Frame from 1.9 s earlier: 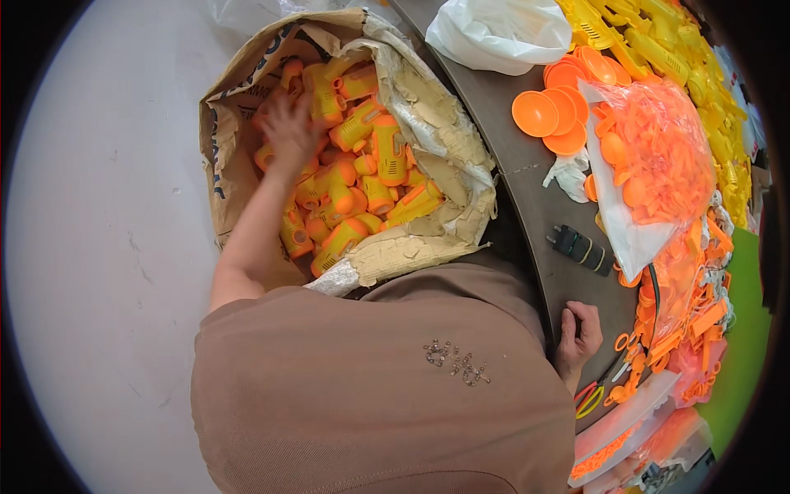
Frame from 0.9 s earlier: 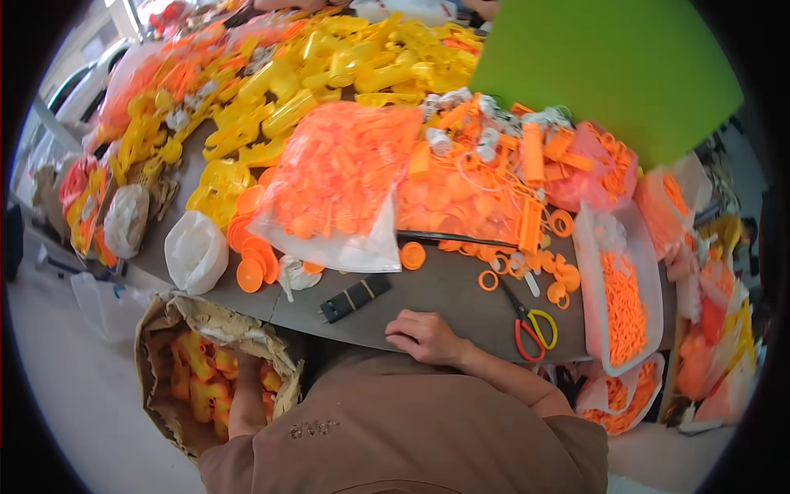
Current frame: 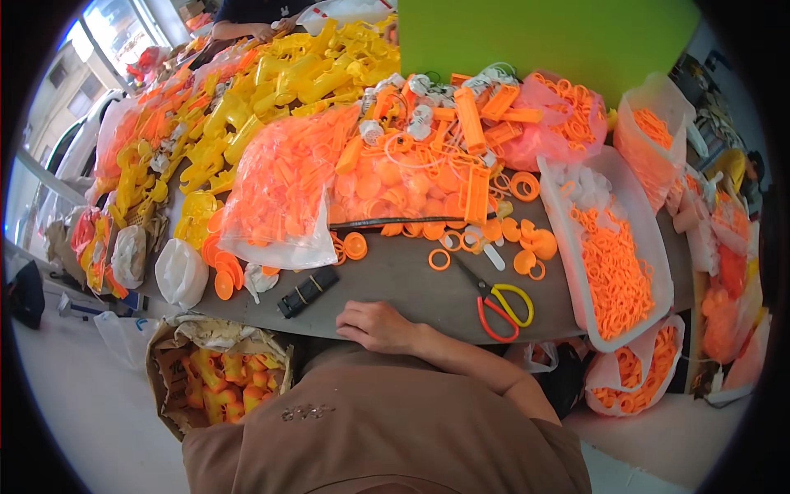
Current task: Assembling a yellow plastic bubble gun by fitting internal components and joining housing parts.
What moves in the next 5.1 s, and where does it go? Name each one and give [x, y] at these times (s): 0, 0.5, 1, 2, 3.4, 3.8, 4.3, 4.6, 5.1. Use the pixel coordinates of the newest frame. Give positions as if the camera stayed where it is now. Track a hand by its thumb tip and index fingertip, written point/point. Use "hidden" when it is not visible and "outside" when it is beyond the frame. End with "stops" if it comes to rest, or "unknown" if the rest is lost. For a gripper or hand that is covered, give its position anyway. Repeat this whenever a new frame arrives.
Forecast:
yellow bubble gun housing half: hidden hidden hidden hidden [295, 77] [295, 77] [294, 73] [352, 191] [384, 269]
left hand: [281, 362]/[275, 354] [261, 363]/[262, 358] outside [183, 457]/[176, 469] [329, 96]/[318, 89] [325, 101]/[322, 98] [275, 93]/[274, 95] [303, 214]/[315, 196] [362, 312]/[367, 292]
right hand: [341, 334]/[343, 328] [386, 232]/[331, 213] [333, 368]/[321, 352] [343, 397]/[325, 367] [384, 273]/[373, 255] [379, 279]/[370, 263] [394, 284]/[384, 269] [453, 181]/[450, 169] [434, 133]/[417, 119]

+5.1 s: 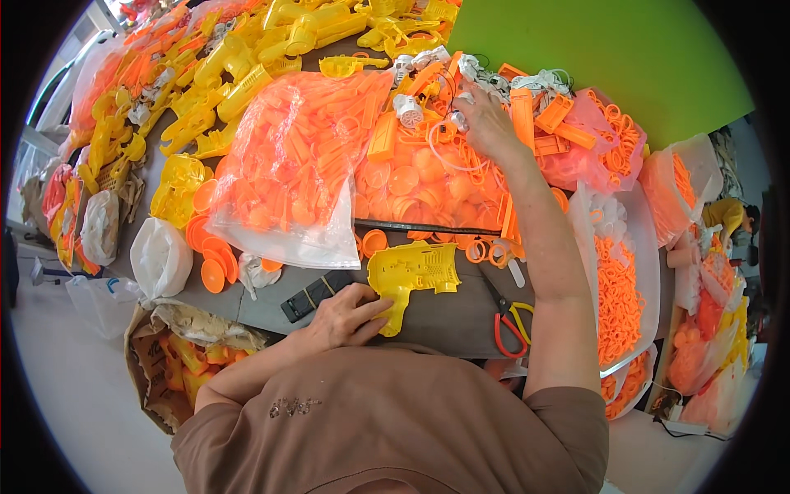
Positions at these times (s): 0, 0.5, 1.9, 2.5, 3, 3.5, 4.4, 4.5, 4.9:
white bubble mechanism with tube and wires: [460, 119] [470, 58] outside [418, 13] outside [427, 108] [419, 237] stops
left hand: [376, 317]/[385, 297] [365, 103]/[365, 83] [450, 49]/outside [434, 48]/outside [421, 22]/outside [454, 16]/outside [415, 257]/[407, 230] [415, 257]/[405, 234] [418, 260]/[405, 241]
right hand: [474, 124]/[458, 103] [490, 82]/[457, 52] [463, 149]/[472, 97] [462, 113]/[447, 119] [507, 25]/[494, 18] [486, 12]/outside [433, 272]/[435, 271] [431, 272]/[433, 275] [432, 276]/[435, 278]

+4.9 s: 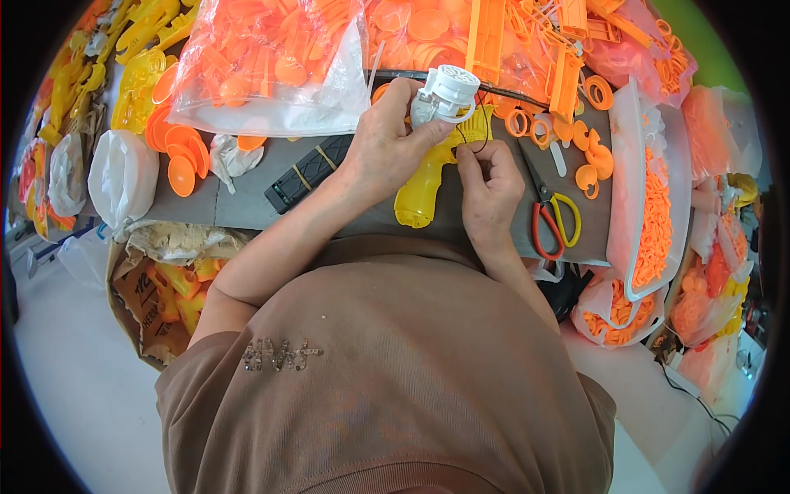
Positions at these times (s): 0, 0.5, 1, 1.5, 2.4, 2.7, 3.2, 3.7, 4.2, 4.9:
yellow bubble gun housing half: [434, 161] [445, 168] [445, 167] [434, 185] [471, 138] stops
white bubble mechanism with tube and wires: [444, 98] [454, 105] [459, 109] [485, 114] [488, 121] [496, 109] [501, 116] [504, 124] [485, 122] [476, 127]
orange rectangular battery compartment: [485, 40] [485, 40] [485, 40] [485, 40] [485, 40] [485, 40] [462, 72] [437, 108] [413, 144] [418, 134]
left hand: [446, 125]/[427, 102] [456, 133]/[438, 108] [459, 138]/[439, 107] [463, 135]/[467, 100] [458, 137]/[473, 97] [471, 179]/[484, 139] [481, 91]/[514, 79] [458, 73]/[469, 62] [422, 152]/[430, 94] [422, 134]/[419, 95]
right hand: [461, 148]/[465, 152] [468, 151]/[479, 159] [467, 151]/[479, 158] [460, 155]/[464, 138] [521, 146]/[526, 123] [509, 116]/[511, 93] [534, 115]/[522, 93] [539, 123]/[524, 99] [500, 129]/[502, 111] [488, 135]/[495, 116]

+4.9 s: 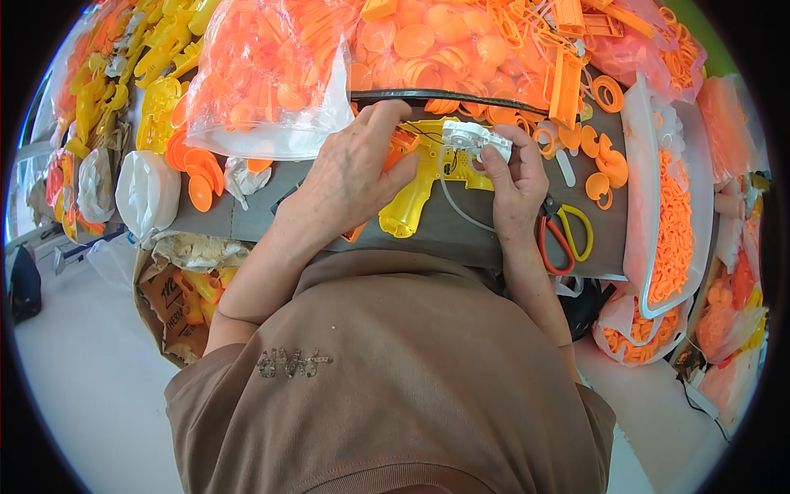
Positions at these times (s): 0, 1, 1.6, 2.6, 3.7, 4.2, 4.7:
yellow bubble gun housing half: [430, 158] [446, 158] [448, 155] [447, 159] [450, 175] stops
white bubble mechanism with tube and wires: [475, 141] [478, 141] [489, 140] [477, 138] [471, 137] [463, 128] [462, 131]
orange rectangular battery compartment: [395, 156] [430, 135] [418, 169] [418, 179] [391, 220] stops
left hand: [413, 152]/[408, 113] [429, 146]/[429, 119] [418, 137]/[428, 111] [420, 148]/[427, 129] [444, 142]/[436, 127] [438, 154]/[434, 151] [430, 154]/[437, 147]
right hand: [487, 148]/[495, 128] [493, 150]/[496, 133] [512, 150]/[508, 132] [496, 148]/[494, 131] [471, 141]/[470, 116] [458, 135]/[468, 110] [459, 137]/[471, 108]

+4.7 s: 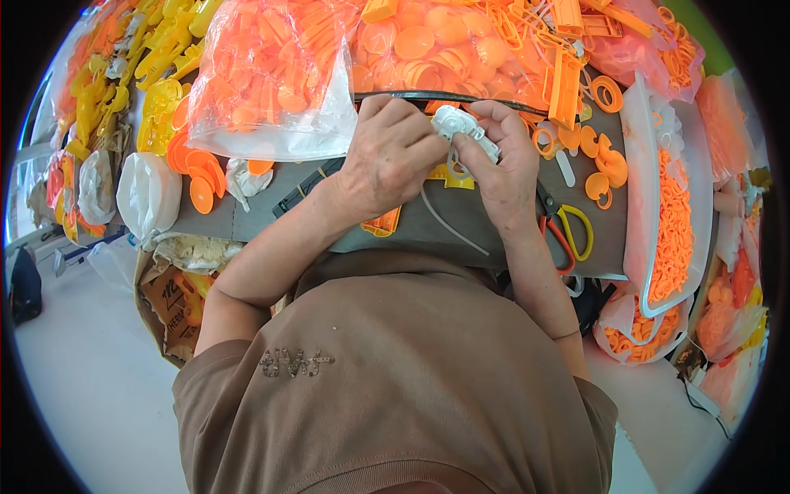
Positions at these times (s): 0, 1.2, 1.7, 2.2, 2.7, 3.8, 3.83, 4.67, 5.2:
yellow bubble gun housing half: [447, 174] [444, 194] [446, 151] [436, 145] [435, 148] [457, 166] [464, 169] [438, 156] [436, 154]
white bubble mechanism with tube and wires: [463, 131] [445, 154] [416, 117] [417, 113] [425, 114] [457, 127] [467, 130] [467, 143] [467, 143]
orange rectangular battery compartment: [384, 220] [376, 226] [386, 206] [393, 206] [396, 206] [415, 218] [420, 221] [411, 183] [410, 176]
left hand: [431, 155]/[438, 147] [420, 165]/[436, 120] [414, 150]/[410, 102] [407, 144]/[409, 96] [408, 145]/[413, 95] [431, 154]/[445, 107] [437, 155]/[450, 109] [424, 184]/[425, 137] [419, 205]/[419, 163]
right hand: [459, 137]/[472, 109] [455, 223]/[459, 150] [454, 187]/[461, 109] [446, 166]/[451, 103] [444, 165]/[449, 99] [454, 184]/[497, 98] [463, 187]/[504, 103] [468, 237]/[484, 207] [472, 250]/[482, 247]

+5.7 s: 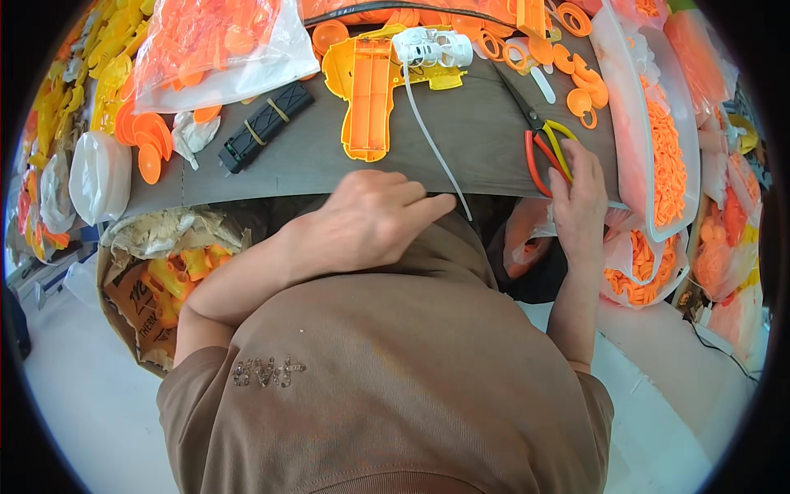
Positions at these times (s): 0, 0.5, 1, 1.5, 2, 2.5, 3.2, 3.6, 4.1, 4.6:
scissors with red and yellow handles: [541, 136] [553, 152] [478, 241] [473, 232] [478, 233] [480, 229] [550, 152] [538, 130] stops
left hand: [413, 219]/[442, 195] [431, 228]/[439, 217] [421, 239]/[435, 225] [424, 238]/[435, 224] [424, 238]/[435, 224] [426, 238]/[437, 223] [95, 164]/[89, 157] [261, 122]/[264, 95] [448, 158]/[467, 137] [461, 139]/[466, 121]
right hand: [557, 168]/[563, 143] [561, 184]/[572, 152] [473, 284]/[477, 224] [464, 262]/[463, 220] [464, 264]/[470, 227] [468, 258]/[474, 219] [550, 155]/[551, 120] [440, 185]/[452, 164] [475, 156]/[484, 141] [639, 71]/[637, 69]

